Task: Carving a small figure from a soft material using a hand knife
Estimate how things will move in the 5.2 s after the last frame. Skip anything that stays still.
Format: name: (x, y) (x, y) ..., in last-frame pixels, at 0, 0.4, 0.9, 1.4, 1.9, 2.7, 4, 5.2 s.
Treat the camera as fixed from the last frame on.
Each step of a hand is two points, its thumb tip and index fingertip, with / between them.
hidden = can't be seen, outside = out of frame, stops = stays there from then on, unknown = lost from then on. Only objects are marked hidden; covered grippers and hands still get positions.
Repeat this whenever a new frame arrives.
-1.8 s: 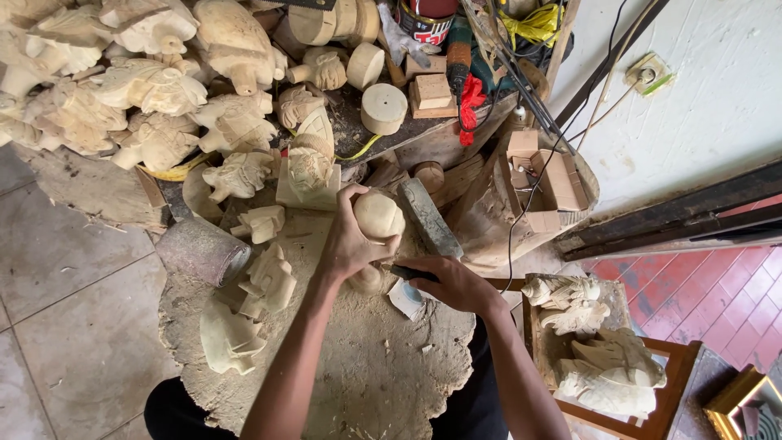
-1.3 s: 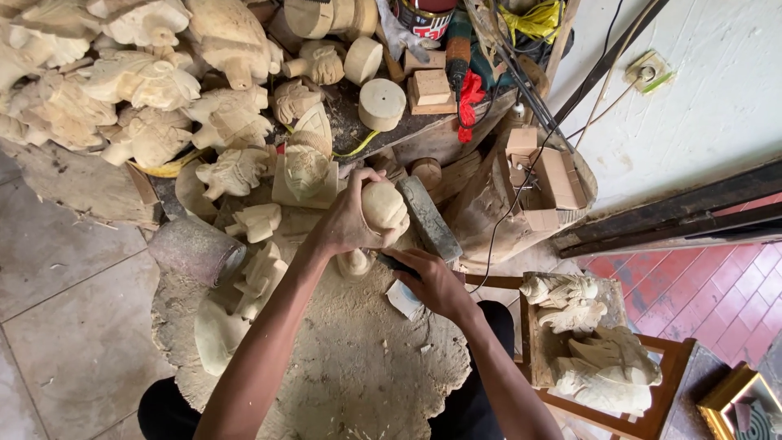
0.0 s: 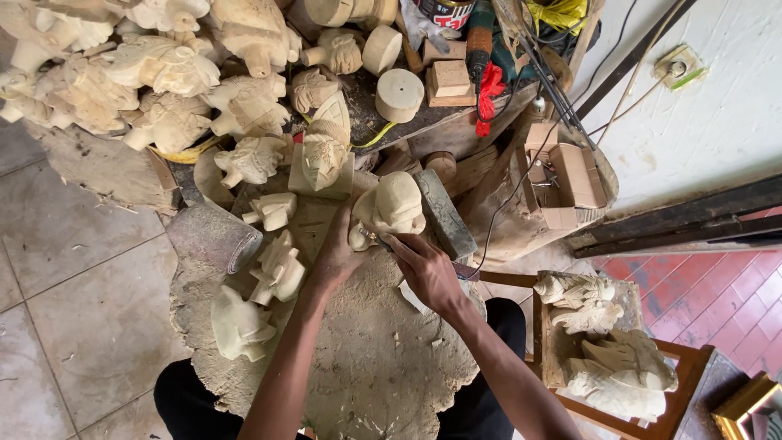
right hand: (394, 255)/(386, 241) (392, 260)/(382, 246) (397, 272)/(385, 256) (396, 266)/(386, 250) (393, 259)/(384, 243) (395, 263)/(376, 252) (377, 255)/(368, 241) (386, 265)/(376, 250)

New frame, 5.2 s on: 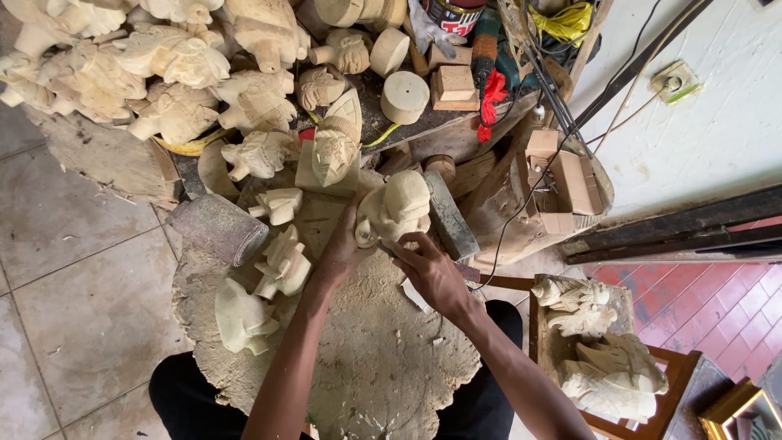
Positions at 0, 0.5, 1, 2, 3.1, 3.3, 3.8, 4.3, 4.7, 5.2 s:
pale wooden figurine with rounded head: (396, 209) (396, 208) (403, 196) (400, 183) (401, 182) (400, 183) (405, 189) stops
dark corded handheld carving tool: (424, 258) (424, 260) (419, 249) (403, 238) (402, 240) (404, 240) (417, 244) stops
left hand: (383, 244)/(371, 191) (387, 246)/(370, 194) (394, 240)/(374, 188) (405, 233)/(374, 170) (406, 236)/(377, 165) (406, 239)/(377, 164) (395, 242)/(384, 180) (391, 245)/(381, 182) (385, 241)/(375, 178) (386, 245)/(377, 185)
right hand: (395, 261)/(384, 246) (399, 267)/(390, 250) (412, 255)/(407, 234) (403, 244)/(399, 221) (402, 245)/(397, 222) (403, 244)/(397, 222) (412, 246)/(404, 227) stops

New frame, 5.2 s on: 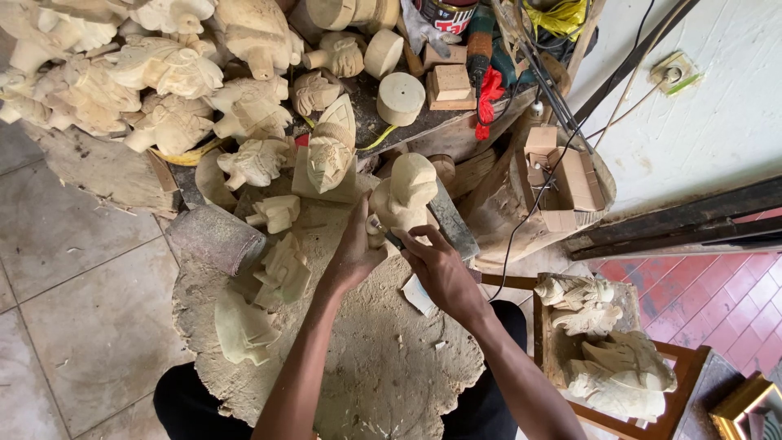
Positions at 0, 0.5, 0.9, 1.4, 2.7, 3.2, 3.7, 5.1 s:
pale wooden figurine with rounded head: (403, 198) (405, 199) (405, 203) (403, 213) (399, 222) stops
dark corded handheld carving tool: (411, 249) (411, 249) (412, 250) (419, 258) stops
right hand: (406, 250)/(394, 232) (402, 251)/(392, 233) (403, 254)/(392, 235) (396, 262)/(385, 244) (393, 267)/(380, 253) (395, 272)/(381, 257) (397, 270)/(387, 254) (392, 266)/(382, 251)

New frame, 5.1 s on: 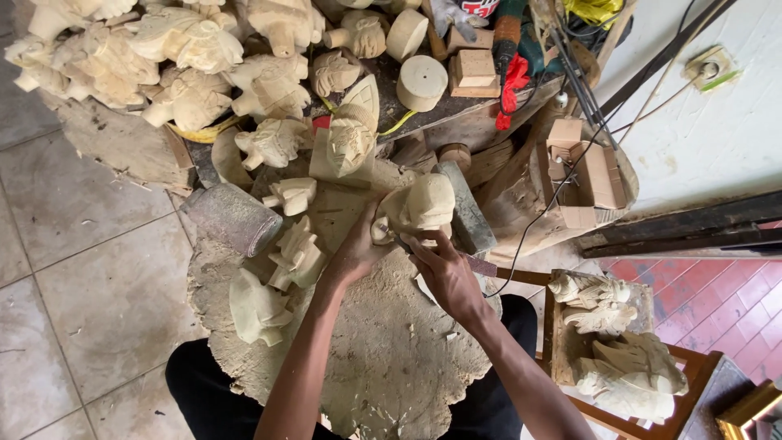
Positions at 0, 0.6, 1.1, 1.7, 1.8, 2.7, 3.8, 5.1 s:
pale wooden figurine with rounded head: (418, 209) (418, 210) (420, 211) (419, 211) (418, 210) (419, 210) (428, 208) (397, 207)
dark corded handheld carving tool: (442, 252) (447, 253) (448, 254) (448, 254) (448, 254) (446, 254) (478, 257) (477, 220)
left hand: (404, 248)/(393, 192) (400, 249)/(396, 197) (399, 245)/(396, 192) (401, 243)/(396, 193) (404, 247)/(398, 194) (405, 251)/(399, 197) (442, 235)/(430, 166) (410, 216)/(381, 173)
right hand: (409, 256)/(400, 241) (413, 259)/(400, 241) (411, 261)/(396, 247) (415, 260)/(397, 244) (417, 257)/(401, 239) (418, 259)/(404, 246) (468, 261)/(463, 241) (452, 229)/(436, 215)

